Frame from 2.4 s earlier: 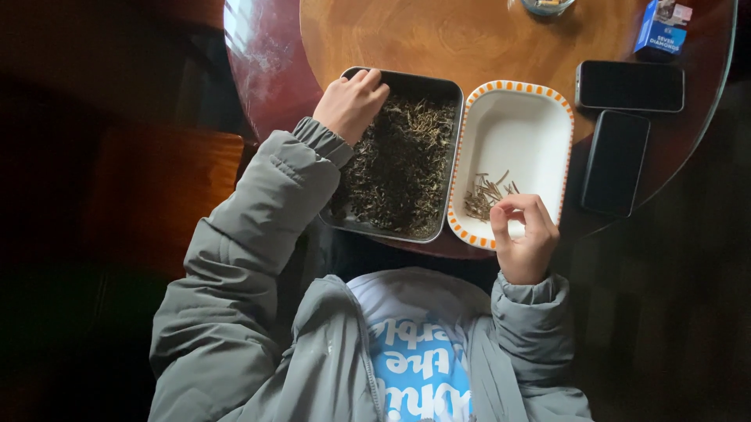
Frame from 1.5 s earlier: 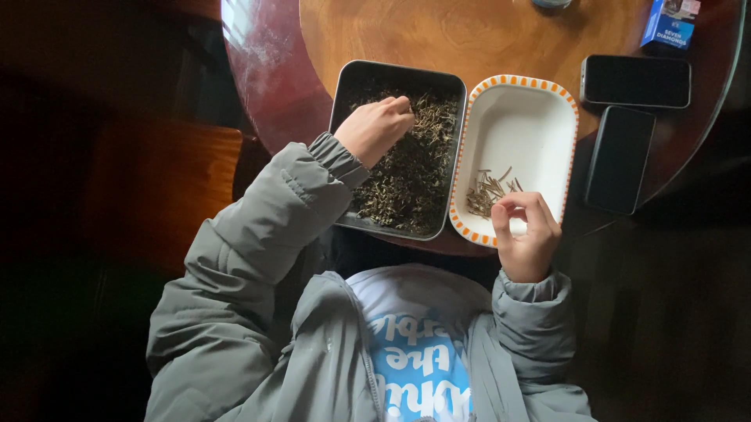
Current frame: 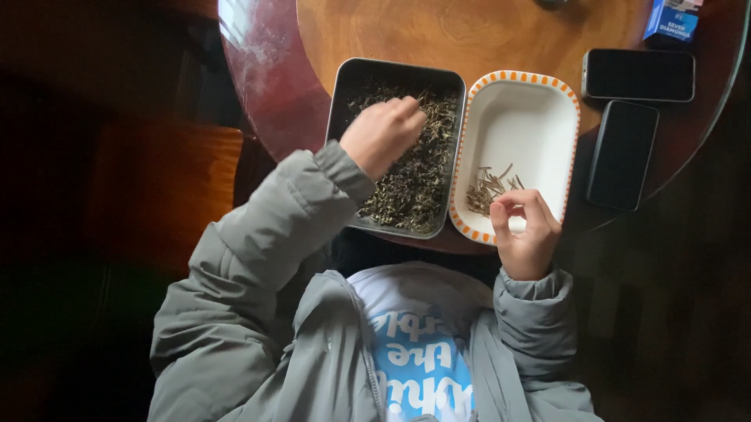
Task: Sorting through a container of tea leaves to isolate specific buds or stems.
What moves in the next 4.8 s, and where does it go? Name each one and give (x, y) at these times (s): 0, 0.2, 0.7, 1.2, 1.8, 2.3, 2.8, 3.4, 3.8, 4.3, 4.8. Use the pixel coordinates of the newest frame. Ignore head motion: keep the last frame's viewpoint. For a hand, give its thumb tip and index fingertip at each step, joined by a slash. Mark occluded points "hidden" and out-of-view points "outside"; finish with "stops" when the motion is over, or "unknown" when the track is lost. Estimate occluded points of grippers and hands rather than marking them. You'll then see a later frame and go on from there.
thin tea stem: (422, 108) (476, 170) (492, 195) (501, 200) hidden hidden hidden hidden hidden hidden hidden
small tea bud: hidden hidden hidden hidden hidden hidden hidden hidden (411, 149) (425, 193) (426, 199)
left hand: (413, 124)/(412, 127) (468, 178)/(465, 173) (484, 195)/(482, 194) (492, 198)/(490, 197) (392, 117)/(393, 120) (395, 120)/(400, 120) (399, 118)/(403, 119) (401, 125)/(405, 126) (398, 161)/(400, 170) (419, 195)/(414, 196) (420, 199)/(408, 192)
right hand: (491, 199)/(497, 203) (485, 203)/(491, 202) (492, 199)/(490, 203) (486, 199)/(493, 203) (492, 199)/(498, 200) (491, 203)/(495, 203) (492, 206)/(497, 204) (493, 205)/(497, 204) (491, 204)/(495, 203) (488, 206)/(490, 206) (456, 214)/(468, 209)

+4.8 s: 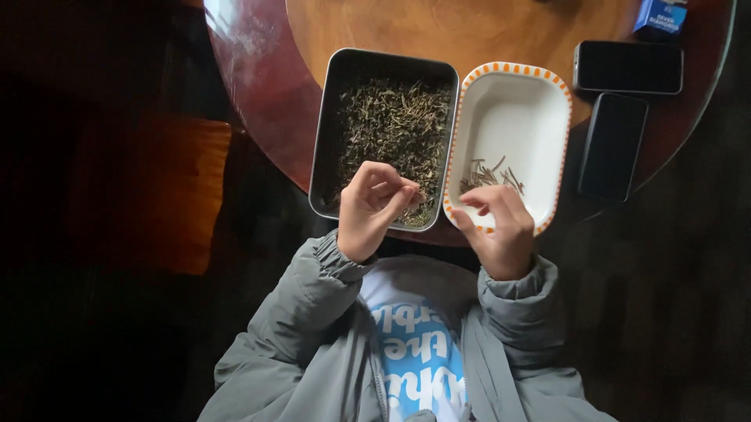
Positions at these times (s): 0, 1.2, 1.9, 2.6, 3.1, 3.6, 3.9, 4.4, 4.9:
small tea bud: (419, 190) (391, 188) hidden hidden hidden hidden hidden hidden hidden
left hand: (412, 190)/(400, 183) (391, 188)/(386, 183) (381, 123)/(376, 126) (400, 90)/(397, 98) (400, 90)/(402, 88) (396, 95)/(397, 88) (390, 95)/(397, 85) (395, 100)/(397, 92) (391, 102)/(395, 97)
right hand: (449, 205)/(460, 199) (473, 190)/(478, 197) (488, 187)/(494, 194) (489, 190)/(493, 197) (487, 189)/(491, 197) stops

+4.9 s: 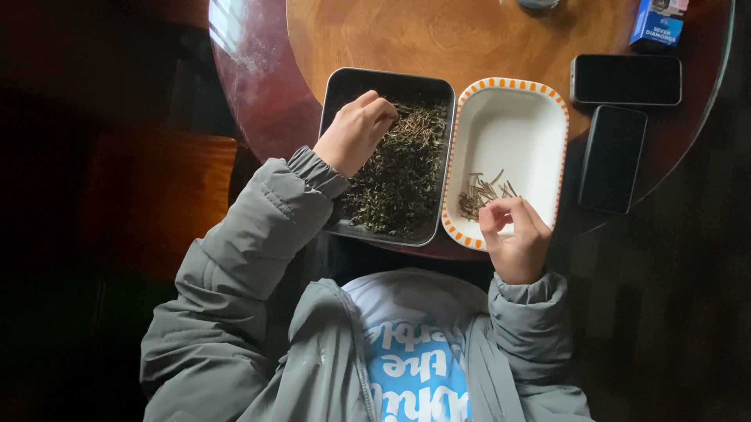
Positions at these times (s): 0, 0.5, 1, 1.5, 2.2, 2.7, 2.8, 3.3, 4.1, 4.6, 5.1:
thin tea stem: (398, 114) (404, 132) (477, 212) (483, 212) (478, 216) hidden hidden hidden hidden hidden hidden
left hand: (390, 122)/(394, 116) (402, 135)/(403, 137) (475, 220)/(471, 219) (478, 217)/(477, 217) (476, 218)/(473, 215) (460, 216)/(456, 216) (433, 198)/(432, 203) (406, 116)/(401, 118) (407, 118)/(408, 117) (395, 121)/(402, 122) (408, 135)/(408, 142)

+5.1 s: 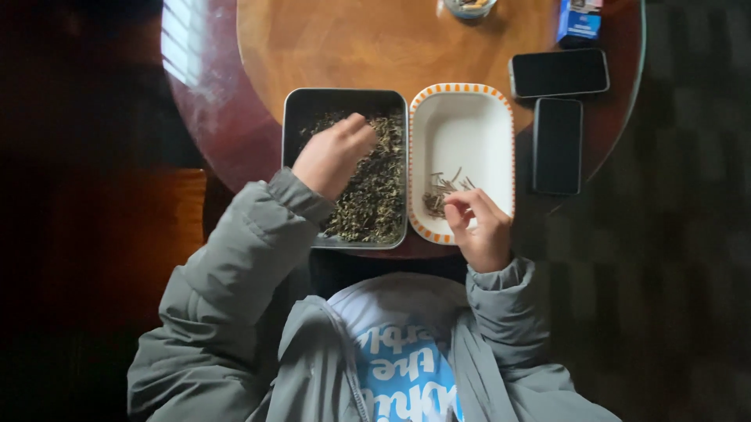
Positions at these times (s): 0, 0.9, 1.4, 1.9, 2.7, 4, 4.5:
left hand: (365, 143)/(365, 150) (426, 180)/(431, 177) (375, 132)/(365, 120) (369, 129)/(364, 121) (357, 129)/(349, 129) (353, 120)/(347, 117) (370, 123)/(369, 128)

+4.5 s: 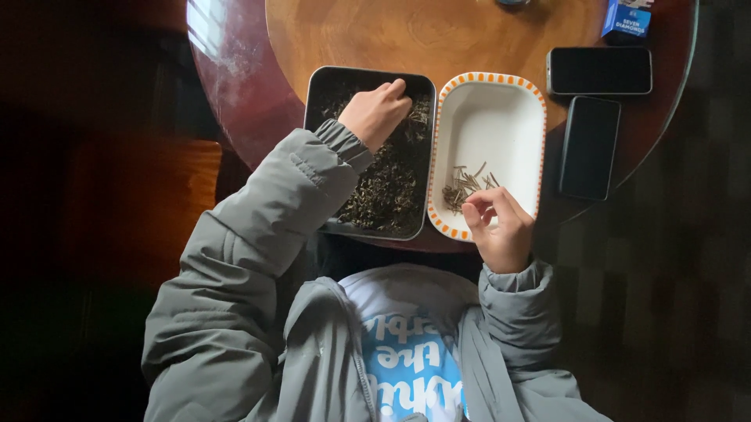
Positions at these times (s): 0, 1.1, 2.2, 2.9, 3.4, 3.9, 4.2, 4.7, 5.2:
thin tea stem: hidden hidden hidden hidden hidden hidden hidden (403, 121) (429, 100)
left hand: (396, 108)/(395, 112) (467, 190)/(473, 189) (462, 188)/(471, 187) (387, 84)/(376, 87) (396, 124)/(392, 107) (392, 124)/(388, 109) (392, 125)/(387, 113) (395, 123)/(388, 118) (426, 125)/(428, 115)
right hand: (462, 202)/(468, 203) (469, 197)/(470, 203) (474, 197)/(477, 199) (477, 198)/(479, 200) (471, 199)/(475, 199) stops

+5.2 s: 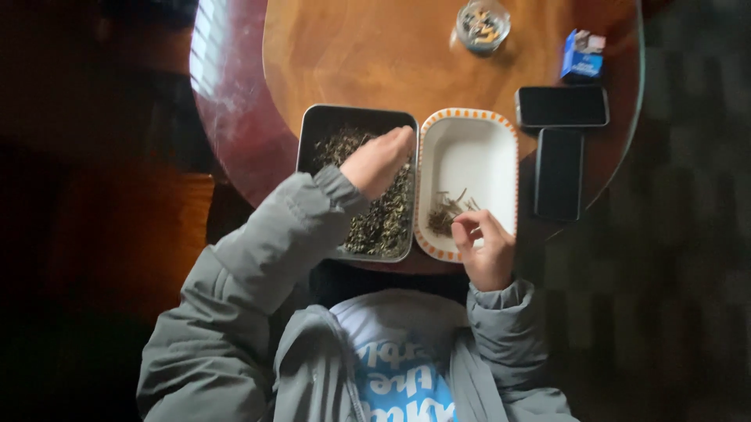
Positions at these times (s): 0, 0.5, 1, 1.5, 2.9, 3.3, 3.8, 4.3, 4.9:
thin tea stem: (412, 132) (474, 209) (467, 218) (460, 217) (453, 219) (454, 220) (454, 219) hidden hidden
left hand: (410, 155)/(412, 146) (458, 214)/(472, 201) (389, 233)/(399, 179) (362, 216)/(377, 179) (359, 209)/(395, 164) (359, 183)/(385, 163) (369, 132)/(392, 123) (336, 209)/(330, 185) (357, 232)/(361, 220)

